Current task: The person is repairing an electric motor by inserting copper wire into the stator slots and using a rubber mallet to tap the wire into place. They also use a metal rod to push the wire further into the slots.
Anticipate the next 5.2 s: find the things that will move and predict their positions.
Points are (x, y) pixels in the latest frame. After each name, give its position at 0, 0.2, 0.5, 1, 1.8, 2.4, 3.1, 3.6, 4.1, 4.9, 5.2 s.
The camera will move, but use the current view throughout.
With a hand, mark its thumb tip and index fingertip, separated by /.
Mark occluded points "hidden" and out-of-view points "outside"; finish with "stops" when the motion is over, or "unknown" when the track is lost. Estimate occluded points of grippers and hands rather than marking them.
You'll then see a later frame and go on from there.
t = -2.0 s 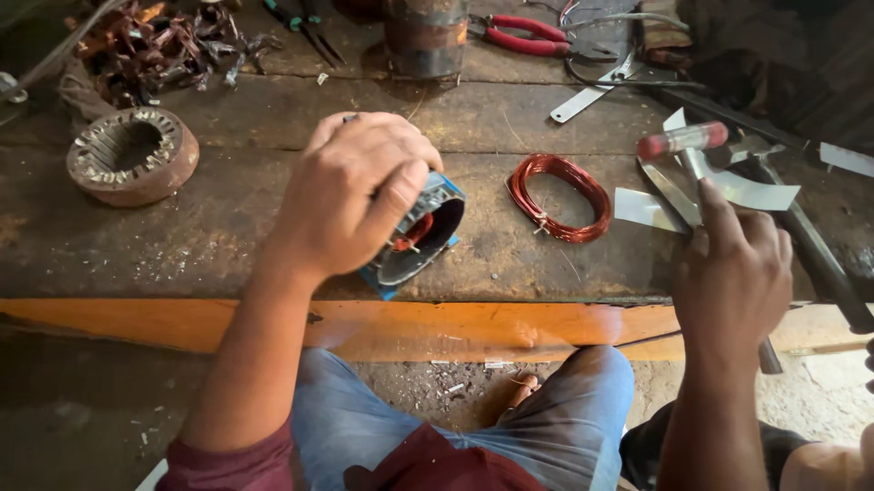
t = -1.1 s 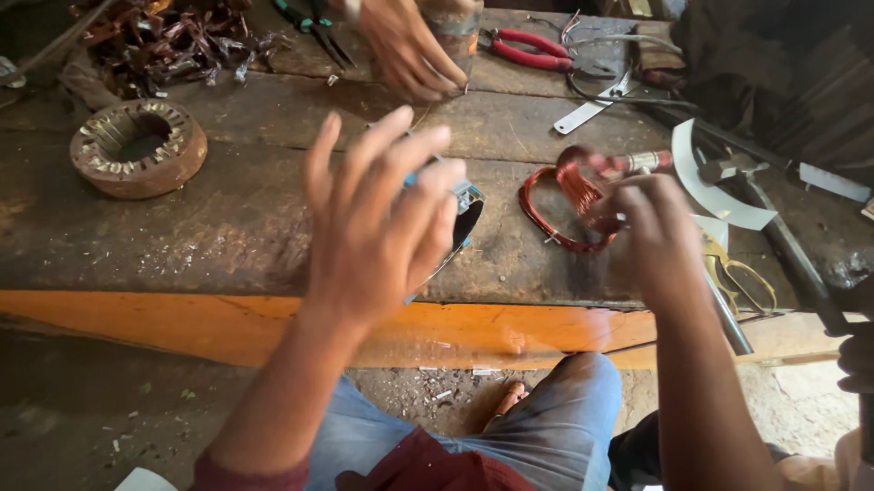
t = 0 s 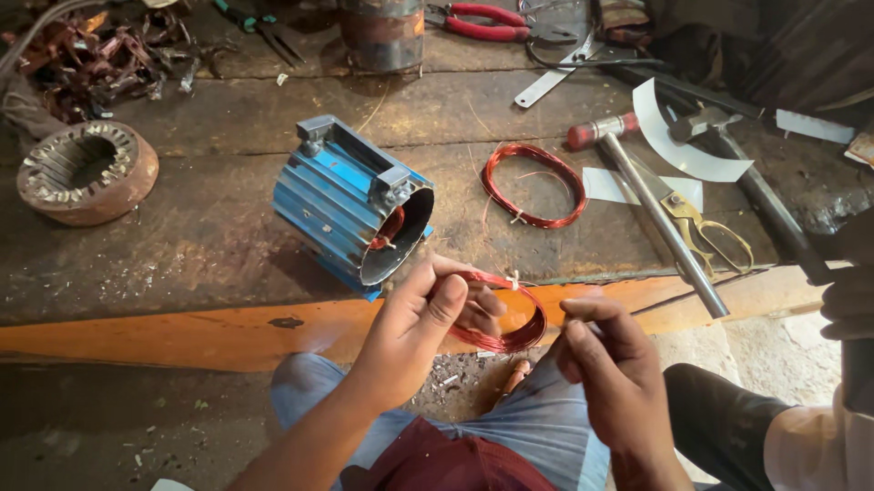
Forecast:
copper wire coil: (494, 311) (498, 319) (511, 331) (505, 336) (520, 373) (521, 380) (520, 371) (435, 379) (454, 374) (450, 354) (452, 326)
left hand: (454, 285)/(479, 284) (463, 296)/(489, 296) (480, 310)/(500, 311) (440, 308)/(466, 303) (522, 358)/(514, 369) (533, 323)/(550, 282) (454, 368)/(467, 325) (416, 364)/(455, 350) (428, 389)/(443, 370) (438, 371)/(448, 372) (436, 342)/(447, 339)
right hand: (572, 327)/(560, 304) (581, 325)/(568, 303) (542, 323)/(534, 298) (575, 334)/(545, 308) (547, 371)/(545, 342) (576, 398)/(579, 357) (572, 386)/(578, 350) (466, 469)/(436, 385) (428, 431)/(452, 302) (430, 395)/(465, 332) (440, 364)/(453, 343)

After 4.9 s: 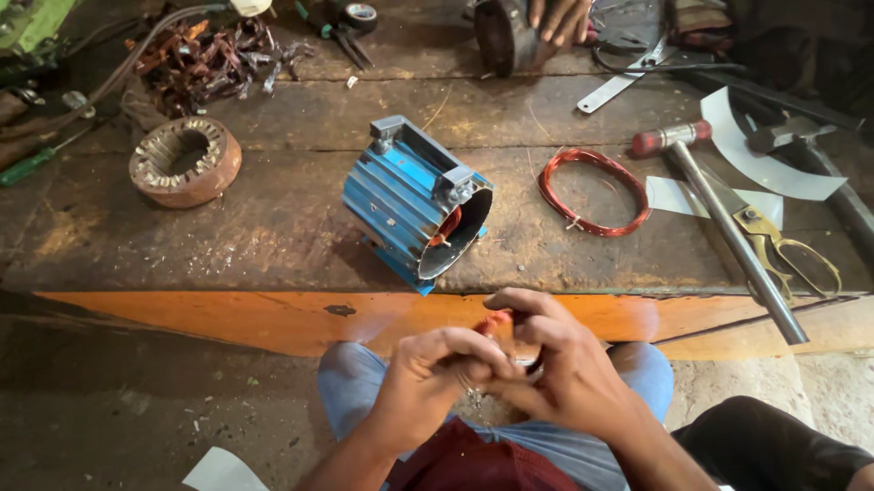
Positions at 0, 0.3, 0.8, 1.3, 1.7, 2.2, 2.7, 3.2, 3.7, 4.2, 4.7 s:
copper wire coil: (505, 344) (508, 317) (528, 240) (528, 238) (464, 220) (478, 213) (477, 215) (485, 216) (490, 222) (479, 217) (477, 230)
left hand: (488, 361)/(498, 364) (488, 333)/(499, 332) (468, 311)/(481, 239) (386, 343)/(407, 323) (332, 167)/(336, 148) (405, 192)/(418, 176) (408, 196)/(424, 179) (408, 188)/(423, 177) (411, 188)/(424, 171) (403, 192)/(421, 183) (398, 202)/(409, 203)
right hand: (478, 385)/(518, 326) (488, 357)/(503, 337) (527, 284)/(532, 303) (521, 278)/(528, 295) (448, 256)/(463, 251) (445, 247)/(458, 242) (445, 242)/(458, 237) (450, 246)/(460, 240) (452, 245)/(467, 236) (453, 248)/(459, 237) (465, 266)/(457, 239)

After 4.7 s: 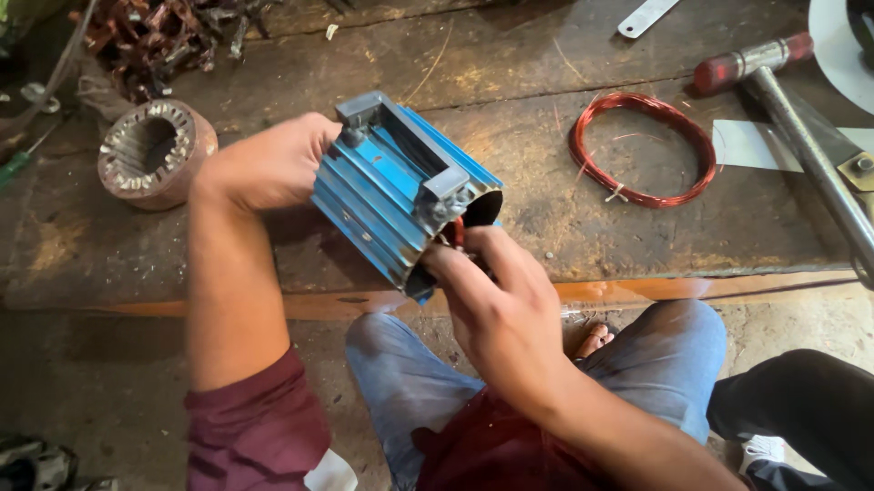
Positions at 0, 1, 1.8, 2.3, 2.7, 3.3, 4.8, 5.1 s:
blue finned motor housing: (406, 191) (366, 241) (366, 241) (366, 241) (366, 241) (366, 241) (374, 193) (373, 191)
copper wire coil: (455, 235) (410, 259) (410, 259) (410, 259) (410, 259) (410, 259) (419, 248) (419, 245)
brass-handled scissors: (856, 168) (833, 185) (705, 380) (693, 294) (741, 297) (771, 162) stops
rectangular white insulation paper: (795, 147) (795, 147) (780, 207) (791, 207) (778, 216) stops
small white paper strip: hidden hidden hidden (748, 211) (712, 251) (605, 365) hidden hidden
left hand: (363, 194)/(377, 193) (737, 213)/(712, 136) (749, 216)/(764, 175) (742, 210)/(757, 171) (708, 242)/(699, 214) (566, 346)/(579, 345) (339, 203)/(346, 170) (340, 198)/(348, 171)
right hand: (446, 280)/(429, 253) outside (701, 464)/(670, 431) (691, 362)/(667, 369) (746, 366)/(759, 355) (605, 370)/(620, 344) (385, 285)/(400, 274) (400, 282)/(412, 272)

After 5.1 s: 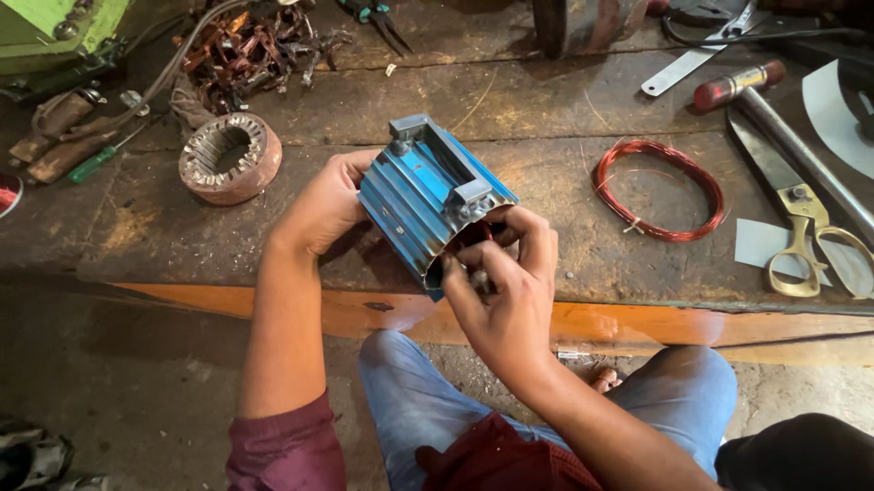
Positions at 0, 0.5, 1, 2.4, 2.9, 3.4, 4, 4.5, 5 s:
blue finned motor housing: (433, 196) (433, 199) (419, 209) (438, 192) (441, 191) (436, 190) (438, 192) (433, 187) (423, 184)
copper wire coil: (474, 237) (480, 235) (494, 241) (501, 213) (498, 210) (491, 217) (488, 217) stops
left hand: (408, 194)/(417, 173) (403, 191)/(413, 174) (381, 197)/(392, 172) (416, 179)/(415, 131) (410, 181)/(409, 141) (425, 184)/(419, 163) (416, 175)/(411, 135) (412, 169)/(413, 159) (412, 173)/(414, 155)
right hand: (452, 268)/(465, 259) (455, 269)/(468, 252) (458, 278)/(466, 259) (490, 214)/(507, 192) (514, 202)/(504, 183) (499, 200)/(498, 176) stops

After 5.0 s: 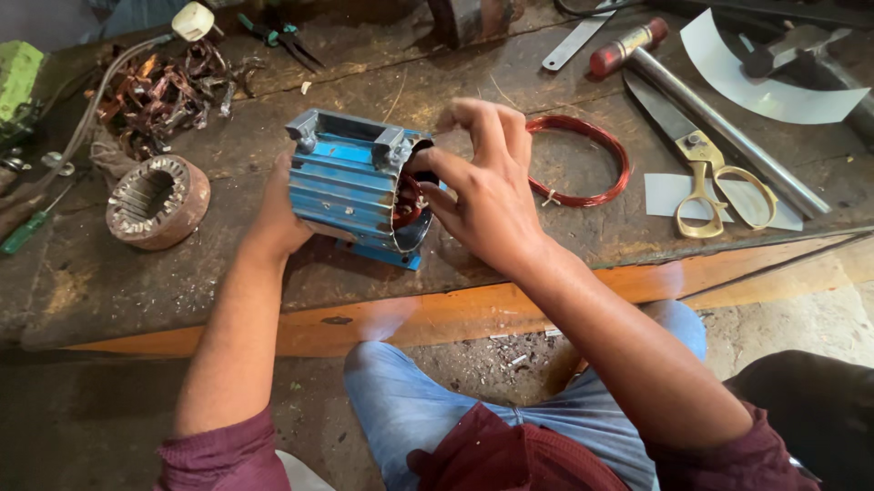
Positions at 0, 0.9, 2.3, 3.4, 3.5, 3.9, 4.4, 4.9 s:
left hand: (345, 179)/(343, 160) (353, 172)/(339, 133) (357, 177)/(354, 148) (364, 176)/(360, 128) (364, 172)/(363, 125) (366, 170)/(368, 126) (374, 172)/(365, 126) (348, 152)/(370, 127)
right hand: (426, 191)/(418, 164) (429, 187)/(409, 148) (429, 191)/(410, 153) (433, 195)/(418, 152) (433, 196)/(420, 156) (432, 193)/(419, 158) (428, 190)/(424, 168) (438, 196)/(405, 171)

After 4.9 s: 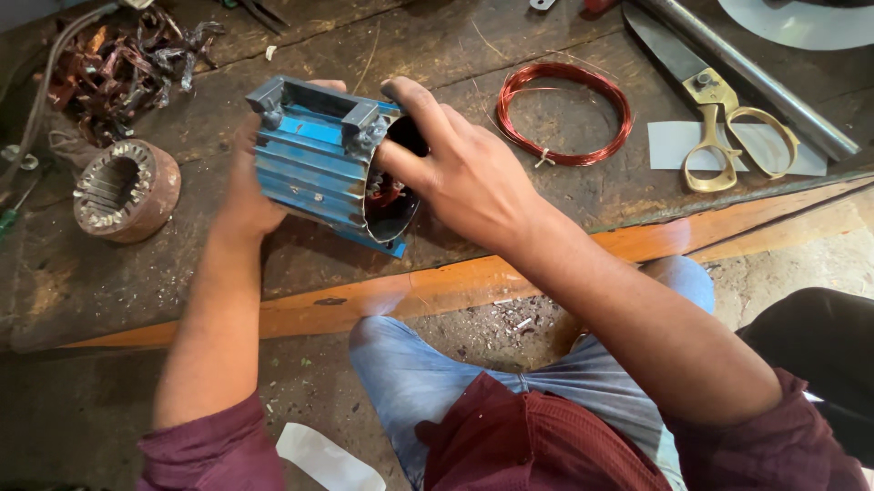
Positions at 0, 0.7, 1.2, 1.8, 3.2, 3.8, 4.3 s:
blue finned motor housing: (335, 164) (334, 164) (336, 160) (335, 161) (347, 163) (310, 179) (310, 179)
copper wire coil: (385, 188) (384, 183) (387, 185) (389, 186) (387, 188) (368, 187) (368, 187)
brass-handled scissors: (709, 90) (709, 90) (709, 90) (709, 90) (709, 90) (699, 97) (718, 263)
rectangular white insulation paper: (733, 147) (733, 147) (733, 147) (733, 147) (733, 147) (733, 147) (722, 185)
left hand: (305, 123)/(328, 91) (306, 120)/(330, 82) (337, 159)/(322, 92) (307, 118)/(323, 97) (338, 176)/(335, 154) (651, 231)/(655, 155) (625, 212)/(655, 180)
right hand: (413, 166)/(372, 140) (407, 178)/(382, 145) (400, 165)/(384, 134) (411, 168)/(395, 134) (412, 176)/(396, 147) (689, 205)/(693, 161) (711, 333)/(685, 346)

